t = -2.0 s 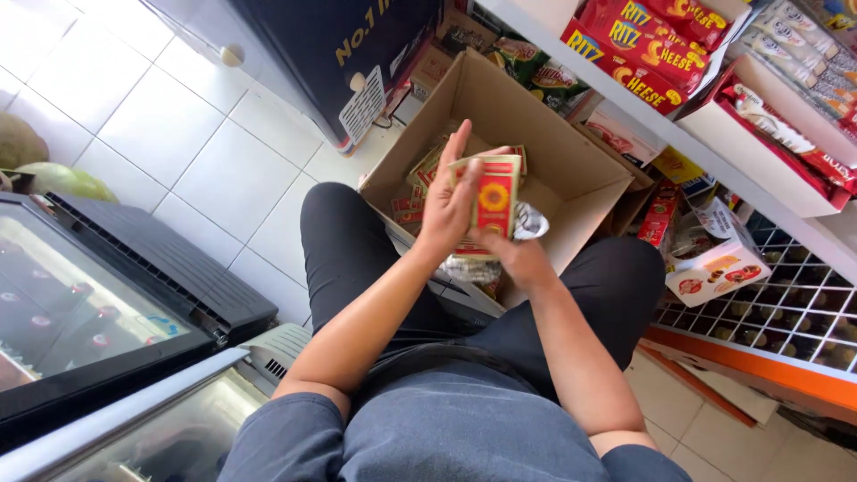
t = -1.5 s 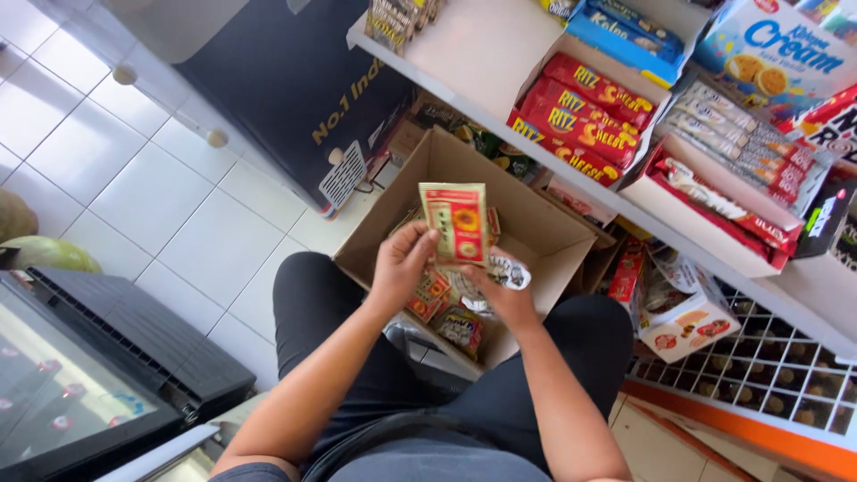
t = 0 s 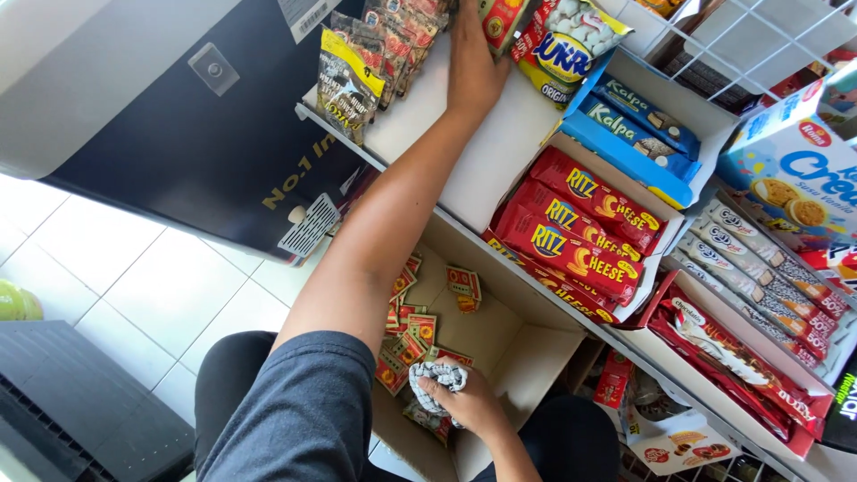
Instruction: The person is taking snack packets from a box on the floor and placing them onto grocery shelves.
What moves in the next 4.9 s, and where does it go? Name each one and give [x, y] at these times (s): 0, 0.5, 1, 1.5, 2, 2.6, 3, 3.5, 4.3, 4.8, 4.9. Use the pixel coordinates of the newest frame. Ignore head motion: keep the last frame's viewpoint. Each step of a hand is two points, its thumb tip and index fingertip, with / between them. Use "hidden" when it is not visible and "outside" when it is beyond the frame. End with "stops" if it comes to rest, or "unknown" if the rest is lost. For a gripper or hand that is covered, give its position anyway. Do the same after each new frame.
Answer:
checkered cloth: [437, 383] [440, 383] [438, 386] [441, 383] [458, 349] [480, 328] [485, 298] [473, 377] [495, 439] [418, 472] [428, 452]
red and cream sunflower seed packet: [463, 283] [463, 283] [463, 283] [463, 283] [463, 283] [463, 283] [451, 250] [273, 420] outside outside outside
left hand: [507, 53]/outside [474, 100]/[465, 59] [456, 99]/[445, 52] [451, 141]/[457, 108] [448, 147]/[445, 123] [411, 314]/[421, 296] [407, 290]/[412, 273] [433, 348]/[454, 345] [392, 362]/[422, 358] [383, 366]/[402, 339] [401, 381]/[416, 362]
right hand: [420, 378]/[424, 375] [424, 381]/[427, 377] [422, 382]/[424, 381] [425, 376]/[430, 376] [445, 342]/[453, 345] [477, 291]/[482, 295] [486, 286]/[491, 281] [473, 355]/[473, 345] [489, 435]/[490, 411] [408, 442]/[416, 394] [428, 415]/[430, 383]

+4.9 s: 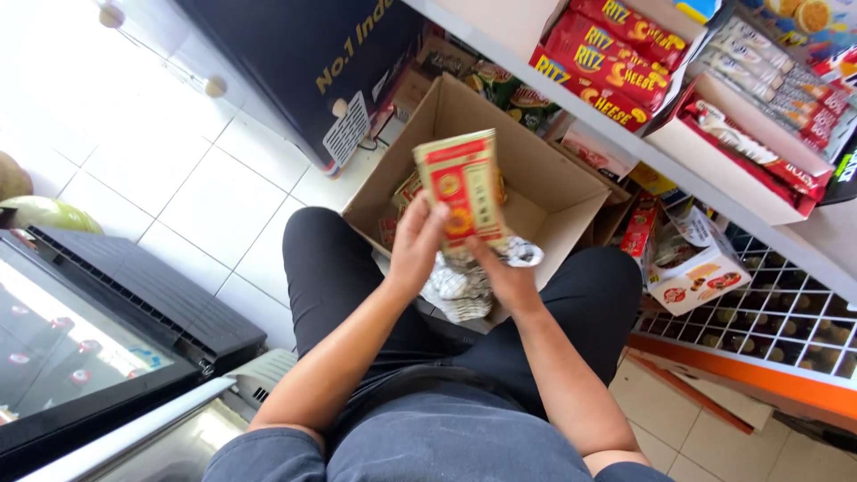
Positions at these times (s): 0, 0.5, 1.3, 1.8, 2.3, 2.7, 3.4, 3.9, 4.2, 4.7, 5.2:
checkered cloth: [469, 278] [480, 260] [483, 247] [455, 187] [444, 164] [448, 163] [448, 172] [456, 249] [444, 254] [473, 188] [450, 156]
red and cream sunflower seed packet: [462, 187] [479, 144] [486, 99] outside hidden hidden hidden hidden hidden hidden hidden
red and cream sunflower seed packet: [475, 250] [475, 250] [475, 250] [475, 250] [475, 250] [475, 250] [475, 250] [475, 250] [440, 223] [448, 146] [446, 177]
left hand: [443, 209]/[454, 198] [443, 194]/[450, 191] [455, 194]/[465, 188] [442, 160]/[447, 155] [427, 139]/[432, 139] [429, 143]/[433, 139] [417, 133]/[437, 140] [395, 148]/[404, 147] [401, 152]/[408, 149] [445, 164]/[457, 159] [416, 145]/[450, 146]
right hand: [467, 243]/[465, 226] [474, 231]/[474, 228] [476, 197]/[490, 176] [544, 74]/[560, 58] unknown

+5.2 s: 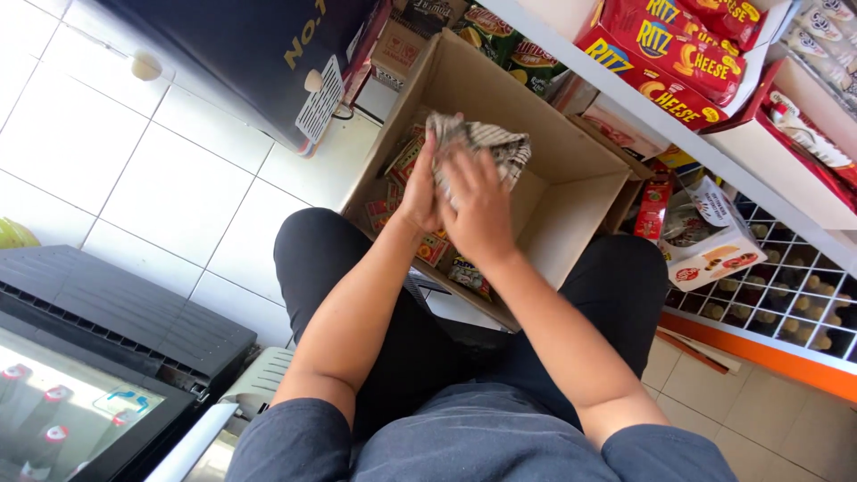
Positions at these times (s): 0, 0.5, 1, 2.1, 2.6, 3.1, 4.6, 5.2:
checkered cloth: [482, 150] [552, 194] [470, 248] [465, 182] [463, 177] [465, 177] [464, 155] [508, 231]
red and cream sunflower seed packet: [473, 171] [473, 210] [466, 181] outside hidden hidden hidden hidden
left hand: [435, 136]/[474, 131] [465, 152]/[479, 176] [440, 137]/[472, 137] [465, 146]/[472, 121] [461, 142]/[469, 119] [464, 143]/[470, 118] [435, 124]/[429, 100] [404, 134]/[422, 124]
right hand: [441, 188]/[445, 154] [575, 181]/[581, 161] [464, 219]/[471, 192] outside unknown

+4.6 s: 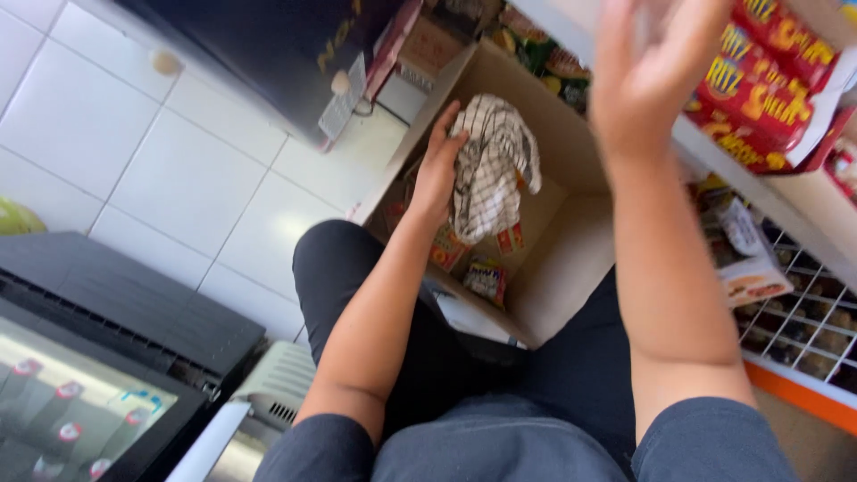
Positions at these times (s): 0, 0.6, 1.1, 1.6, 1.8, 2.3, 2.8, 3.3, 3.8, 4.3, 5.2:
checkered cloth: [491, 163] [521, 233] [462, 272] [568, 256] [537, 270] [476, 181] [537, 248] [471, 224] [459, 236] [497, 246] [499, 193]
red and cream sunflower seed packet: hidden [459, 222] [451, 211] [481, 166] [488, 191] [444, 193] [436, 177] [448, 181] [411, 157] [487, 211] [580, 178]
left hand: [465, 130]/[457, 101] [430, 138]/[447, 125] [430, 128]/[443, 115] [450, 130]/[464, 126] [473, 146]/[521, 143] [459, 140]/[498, 150] [438, 120]/[462, 128] [472, 166]/[475, 123] [404, 125]/[449, 109] [474, 151]/[497, 159] [505, 176]/[514, 181]
right hand: [579, 47]/[608, 14] [511, 203]/[519, 201] [444, 241]/[448, 228] [547, 214]/[544, 201] [538, 225]/[538, 210] [471, 179]/[476, 140] [561, 226]/[554, 209] [478, 186]/[478, 153] [476, 247]/[451, 221] [489, 206]/[512, 153] [565, 151]/[567, 134]

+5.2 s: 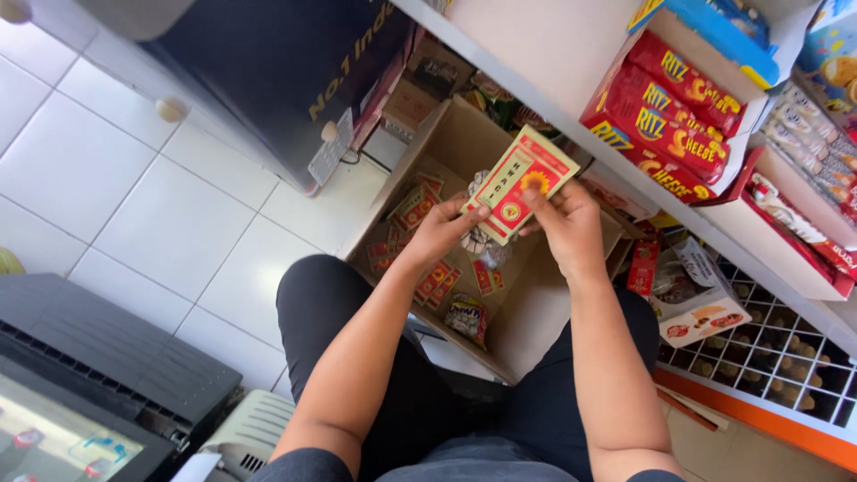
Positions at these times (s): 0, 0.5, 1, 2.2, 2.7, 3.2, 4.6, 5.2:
checkered cloth: [479, 225] [466, 199] [452, 174] [450, 282] [519, 252] [481, 235] [474, 291] [480, 192]
red and cream sunflower seed packet: [438, 283] [438, 283] [438, 283] hidden [487, 219] [471, 213] [465, 204] [502, 247]
left hand: [485, 209]/[493, 215] [455, 185]/[473, 192] [434, 170]/[450, 165] [424, 185]/[434, 176] [485, 222]/[494, 211] [450, 200]/[475, 211] [440, 190]/[453, 195] [480, 215]/[495, 216]

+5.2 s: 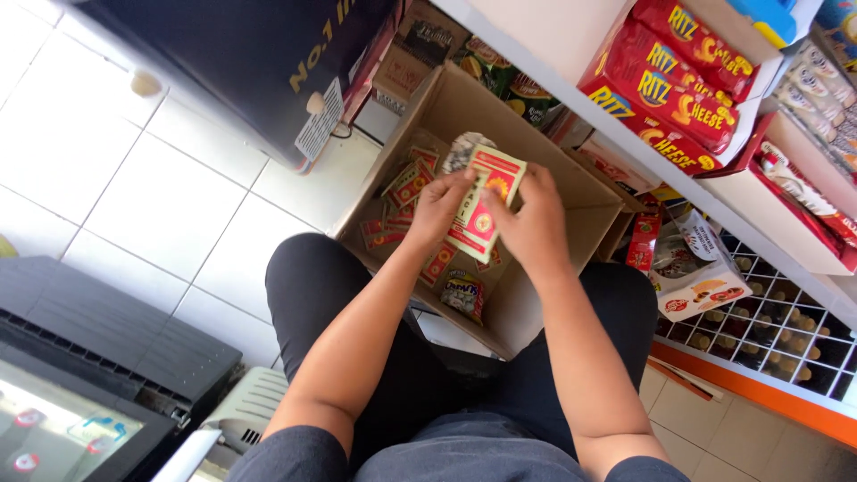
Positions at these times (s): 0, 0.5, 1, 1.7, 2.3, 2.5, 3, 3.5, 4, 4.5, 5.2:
checkered cloth: [465, 151] [444, 178] [413, 167] [404, 168] [407, 161] [405, 163] [415, 177] [495, 189] [495, 181] [507, 235] [466, 233]
red and cream sunflower seed packet: [483, 244] [483, 244] [483, 244] [483, 244] [474, 239] [466, 241] [495, 223] [484, 232] [471, 208] [446, 186] [459, 197]
left hand: [466, 174]/[481, 176] [425, 155]/[449, 153] [389, 156]/[405, 139] [387, 156]/[400, 144] [393, 153]/[403, 142] [392, 154]/[402, 142] [406, 164]/[418, 152] [474, 201]/[489, 213] [455, 191]/[471, 202] [422, 174]/[440, 178] [448, 193]/[470, 196]

